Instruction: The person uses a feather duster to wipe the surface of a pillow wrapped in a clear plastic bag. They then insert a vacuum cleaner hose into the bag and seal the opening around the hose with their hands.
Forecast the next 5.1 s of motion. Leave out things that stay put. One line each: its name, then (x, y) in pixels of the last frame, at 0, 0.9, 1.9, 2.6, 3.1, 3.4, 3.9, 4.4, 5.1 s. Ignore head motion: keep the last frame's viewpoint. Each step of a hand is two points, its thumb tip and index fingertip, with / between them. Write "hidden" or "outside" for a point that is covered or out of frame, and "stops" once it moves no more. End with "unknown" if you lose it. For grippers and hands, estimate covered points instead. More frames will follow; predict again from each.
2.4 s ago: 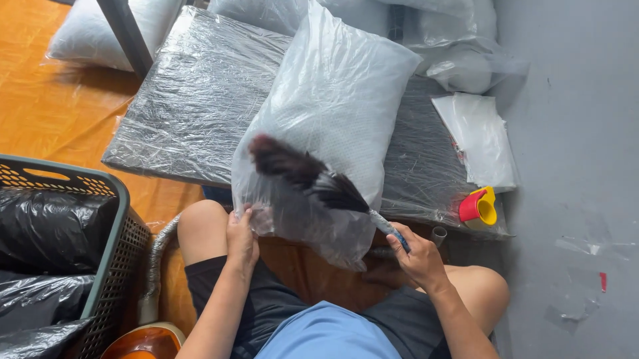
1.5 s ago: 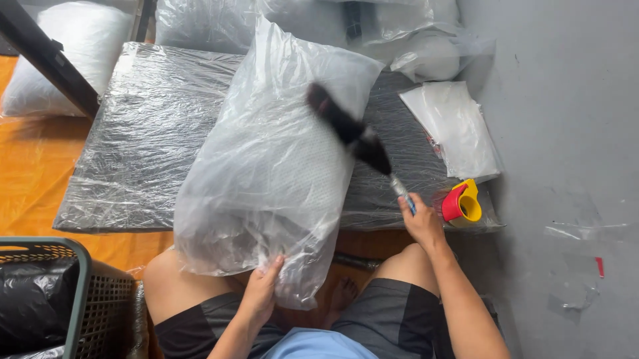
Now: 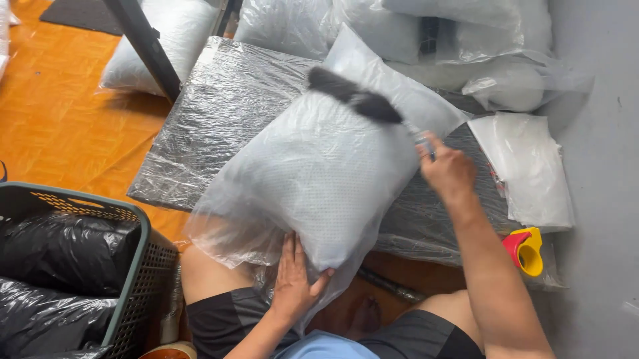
dark feather duster: (371, 106) (331, 279) (344, 239) (422, 170) (361, 173) (355, 190) (450, 156) (394, 159) (366, 107)
white pillow in clear plastic bag: (324, 165) (349, 159) (350, 163) (344, 155) (343, 154) (350, 148) (348, 146) (348, 148) (345, 151)
left hand: (333, 273)/(296, 236) (276, 262)/(273, 251) (246, 231)/(253, 228) (296, 238)/(260, 221) (325, 250)/(285, 223) (312, 246)/(286, 223) (292, 240)/(291, 223) stops
right hand: (417, 151)/(423, 137) (378, 301)/(371, 273) (408, 291)/(407, 267) (379, 254)/(392, 264) (363, 252)/(369, 267) (381, 262)/(388, 266) (439, 212)/(433, 218) (428, 224)/(425, 229) (416, 140)/(417, 130)

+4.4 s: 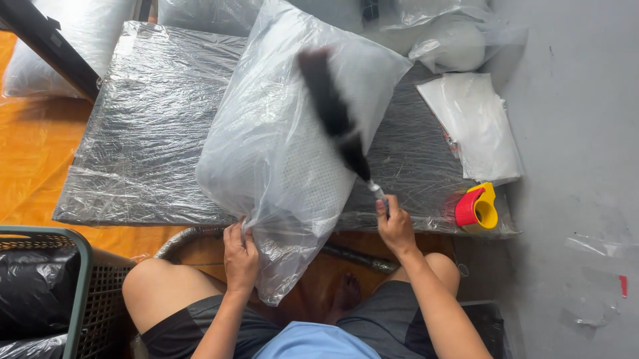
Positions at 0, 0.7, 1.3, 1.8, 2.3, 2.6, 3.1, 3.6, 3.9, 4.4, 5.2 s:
dark feather duster: (344, 135) (305, 82) (371, 137) (419, 69) (186, 134) (228, 132) (360, 117) (281, 232) (324, 179) (406, 110) (308, 90)
white pillow in clear plastic bag: (295, 130) (293, 133) (291, 139) (326, 129) (316, 137) (323, 139) (302, 157) (320, 145) (319, 148) (307, 162) (310, 155)
left hand: (248, 230)/(249, 221) (251, 234)/(247, 222) (226, 194)/(167, 185) (277, 195)/(252, 192) (220, 224)/(218, 220) (177, 252)/(182, 243) (283, 269)/(233, 225) (280, 262)/(252, 236) (246, 267)/(235, 234) (336, 241)/(296, 195) (332, 239)/(293, 208)
right hand: (386, 196)/(385, 201) (361, 112)/(362, 101) (339, 206)/(347, 216) (346, 184)/(363, 197) (249, 222)/(268, 221) (314, 244)/(313, 245) (387, 212)/(395, 182) (358, 263)/(346, 236) (376, 250)/(377, 220) (409, 183)/(417, 173) (371, 114)/(371, 100)

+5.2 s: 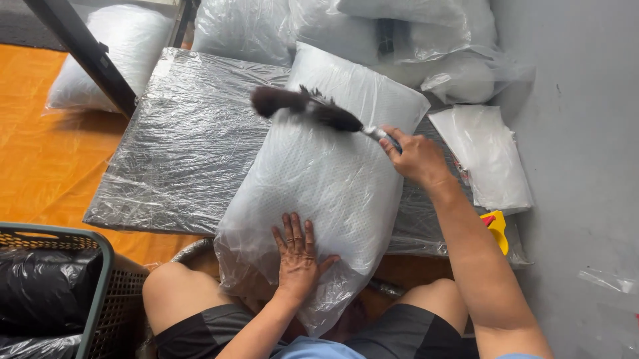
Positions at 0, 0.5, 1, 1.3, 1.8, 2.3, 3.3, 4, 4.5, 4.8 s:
dark feather duster: (327, 115) (331, 101) (425, 92) (301, 211) (311, 258) (378, 184) (385, 88) (355, 233) (362, 213) (411, 147)
left hand: (342, 256)/(308, 223) (339, 260)/(308, 223) (340, 260)/(306, 226) (315, 274)/(274, 244) (191, 240)/(182, 230) (250, 222)/(218, 213) (265, 235)/(242, 229) (197, 235)/(209, 232) (252, 229)/(238, 224) (259, 229)/(245, 230)
right hand: (385, 139)/(385, 126) (371, 137)/(376, 125) (426, 123)/(435, 118) (369, 256)/(362, 232) (388, 297)/(383, 273) (415, 253)/(420, 233) (417, 136)/(426, 125) (410, 307)/(407, 285) (412, 274)/(415, 259) (419, 219)/(420, 217)

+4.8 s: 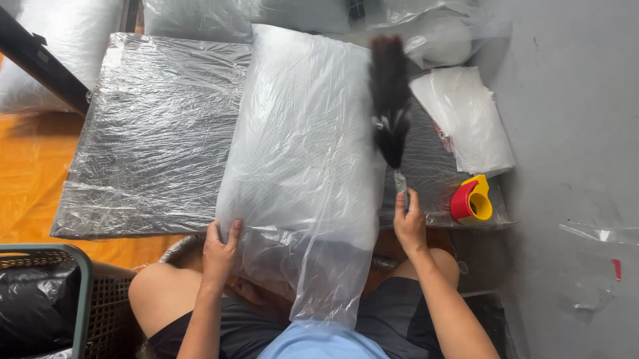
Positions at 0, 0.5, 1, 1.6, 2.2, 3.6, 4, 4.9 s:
dark feather duster: (390, 120) (245, 197) (409, 71) (327, 215) (405, 172) (436, 161) stops
white pillow in clear plastic bag: (305, 155) (310, 153) (308, 157) (309, 160) (306, 156) (311, 120) stops
left hand: (240, 222)/(227, 224) (247, 225)/(235, 225) (246, 227)/(231, 228) (167, 241)/(196, 232) (210, 217)/(213, 216) (281, 232)/(255, 201) (270, 235)/(265, 215) (309, 218)/(290, 199)
right hand: (403, 193)/(405, 191) (317, 188)/(310, 170) (422, 99)/(431, 95) (387, 279)/(382, 256) (424, 259)/(423, 248) (349, 223)/(369, 197) (345, 225)/(361, 198) (386, 208)/(388, 210)

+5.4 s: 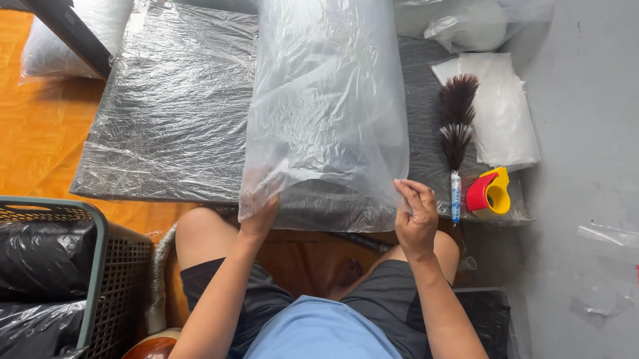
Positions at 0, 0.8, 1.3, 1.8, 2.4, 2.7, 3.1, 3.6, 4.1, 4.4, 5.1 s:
dark feather duster: (456, 145) (458, 145) (353, 146) (324, 180) (324, 220) (446, 132) (444, 143) stops
white pillow in clear plastic bag: (329, 100) (326, 95) (324, 99) (325, 92) (322, 95) (322, 93) (321, 101) (326, 113) (333, 119) (327, 117) (324, 110)
gray vacuum cleaner hose: (363, 241) (363, 241) (363, 241) (363, 241) (363, 241) (363, 241) (363, 241) (363, 241) (363, 241) (387, 246) (424, 241)
left hand: (277, 181)/(274, 177) (269, 191)/(267, 192) (263, 205)/(265, 206) (264, 206)/(266, 208) (263, 204)/(265, 208) (264, 205)/(265, 208) (262, 209)/(266, 214) (260, 207)/(263, 191) (263, 195)/(279, 192) (267, 183)/(265, 171) (257, 193)/(261, 183)
right hand: (403, 198)/(393, 184) (441, 202)/(461, 192) (403, 199)/(405, 192) (384, 209)/(387, 199) (389, 220)/(395, 212) (444, 188)/(449, 189) (371, 229)/(396, 196) (412, 237)/(409, 237) (459, 245)/(480, 250) (451, 262)/(464, 259) (450, 237)/(467, 242)

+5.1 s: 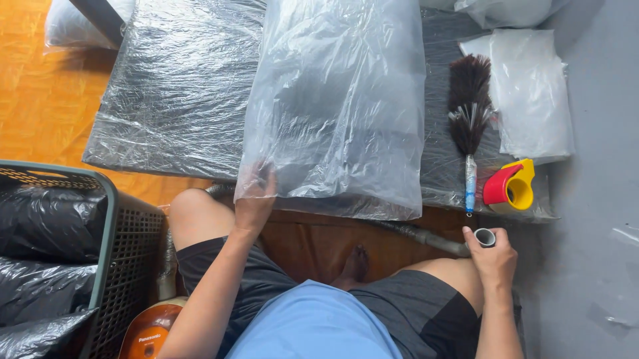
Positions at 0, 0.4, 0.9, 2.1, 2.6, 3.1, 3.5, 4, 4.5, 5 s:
white pillow in clear plastic bag: (339, 90) (336, 86) (334, 80) (320, 73) (323, 73) (332, 69) (342, 72) (344, 72) (343, 70) (345, 76)
gray vacuum cleaner hose: (431, 239) (352, 244) (318, 233) (291, 203) (296, 212) (301, 214) (301, 227) (311, 228) (303, 227) (301, 223)
left hand: (266, 175)/(270, 165) (273, 173)/(264, 158) (269, 169)/(276, 146) (252, 141)/(255, 139) (263, 151)/(264, 149) (284, 169)/(288, 159) (304, 194)/(310, 176) (297, 187)/(306, 170) (316, 179)/(308, 177) (305, 185)/(292, 173)
right hand: (467, 231)/(486, 238) (367, 263)/(383, 246) (275, 193)/(283, 172) (259, 158)/(259, 182) (282, 156)/(286, 161) (294, 159)/(301, 153) (299, 172)/(311, 168) (301, 171)/(313, 172) (310, 159)/(314, 163) (318, 182)/(312, 176)

